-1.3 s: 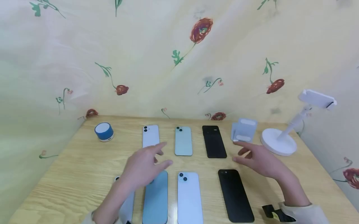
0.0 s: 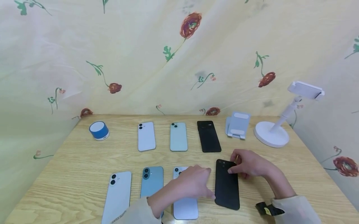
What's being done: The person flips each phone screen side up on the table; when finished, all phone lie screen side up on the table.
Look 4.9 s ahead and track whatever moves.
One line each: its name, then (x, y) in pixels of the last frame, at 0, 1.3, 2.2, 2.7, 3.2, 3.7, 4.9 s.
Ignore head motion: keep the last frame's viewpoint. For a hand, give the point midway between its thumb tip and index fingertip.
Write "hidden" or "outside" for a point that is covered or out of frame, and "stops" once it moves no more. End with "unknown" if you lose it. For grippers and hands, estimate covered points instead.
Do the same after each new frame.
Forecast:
black phone: (227, 184) (228, 184) (228, 184) (226, 181) (224, 179) (222, 179) (215, 177)
left hand: (219, 185) (226, 189) (225, 188) (230, 192) (231, 189) (231, 187) (219, 169)
right hand: (236, 167) (236, 167) (238, 160) (237, 158) (233, 156) (231, 156) (225, 163)

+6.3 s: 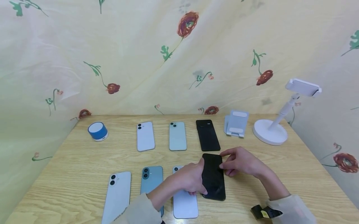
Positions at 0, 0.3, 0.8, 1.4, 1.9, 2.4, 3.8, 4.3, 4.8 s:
pale blue phone with diagonal cameras: (185, 194) (185, 194) (185, 194) (185, 194) (185, 192) (185, 191) (187, 190) (188, 185) (188, 186)
left hand: (211, 174) (211, 174) (202, 166) (185, 178) (184, 191) (184, 193) (187, 194) (188, 190) (192, 192)
right hand: (226, 162) (226, 161) (227, 157) (215, 155) (198, 167) (195, 169) (199, 166) (200, 161) (198, 162)

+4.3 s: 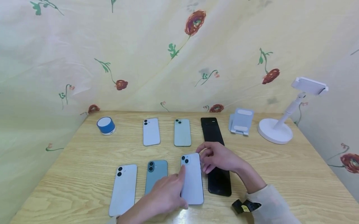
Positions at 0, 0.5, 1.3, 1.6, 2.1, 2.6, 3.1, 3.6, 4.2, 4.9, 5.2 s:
pale blue phone with diagonal cameras: (192, 179) (192, 180) (190, 179) (189, 178) (187, 178) (185, 179) (185, 176) (188, 176) (188, 179) stops
left hand: (192, 185) (196, 187) (203, 181) (203, 180) (199, 183) (196, 178) (189, 168) (187, 176) (184, 180) (159, 178) (152, 185)
right hand: (205, 157) (202, 158) (199, 159) (198, 160) (197, 161) (196, 162) (198, 161) (198, 160) (199, 161) (189, 154) (178, 156)

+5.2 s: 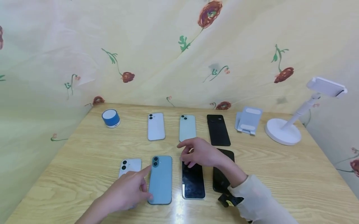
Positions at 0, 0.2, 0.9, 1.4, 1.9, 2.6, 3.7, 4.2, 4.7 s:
left hand: (158, 181) (158, 183) (159, 186) (159, 186) (162, 186) (173, 177) (167, 170) (158, 170) (158, 178)
right hand: (185, 153) (178, 155) (174, 160) (174, 158) (175, 156) (167, 157) (171, 162) stops

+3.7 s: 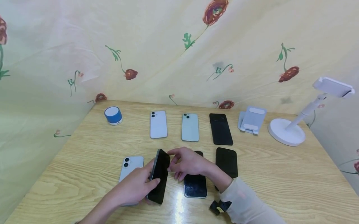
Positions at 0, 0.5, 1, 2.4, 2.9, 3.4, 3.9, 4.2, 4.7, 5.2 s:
white phone with vertical cameras: (131, 172) (131, 172) (131, 172) (131, 172) (131, 172) (131, 172) (122, 177) stops
left hand: (169, 169) (161, 168) (160, 177) (158, 178) (140, 175) (128, 182) (126, 189) (127, 187) stops
right hand: (173, 161) (173, 163) (174, 162) (175, 158) (165, 151) (151, 152) (147, 156) stops

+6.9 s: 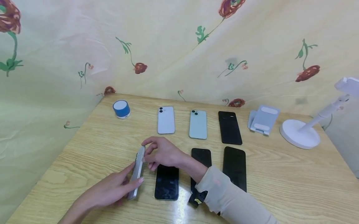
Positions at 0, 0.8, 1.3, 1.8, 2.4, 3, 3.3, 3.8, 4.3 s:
white phone with vertical cameras: (137, 172) (136, 173) (135, 175) (135, 177) (136, 178) (137, 178) (139, 181) stops
left hand: (145, 170) (147, 173) (139, 170) (134, 178) (135, 182) (136, 181) (140, 172) (167, 153) (201, 141)
right hand: (147, 153) (149, 155) (151, 159) (151, 160) (153, 160) (154, 155) (166, 149) (211, 121) (238, 116)

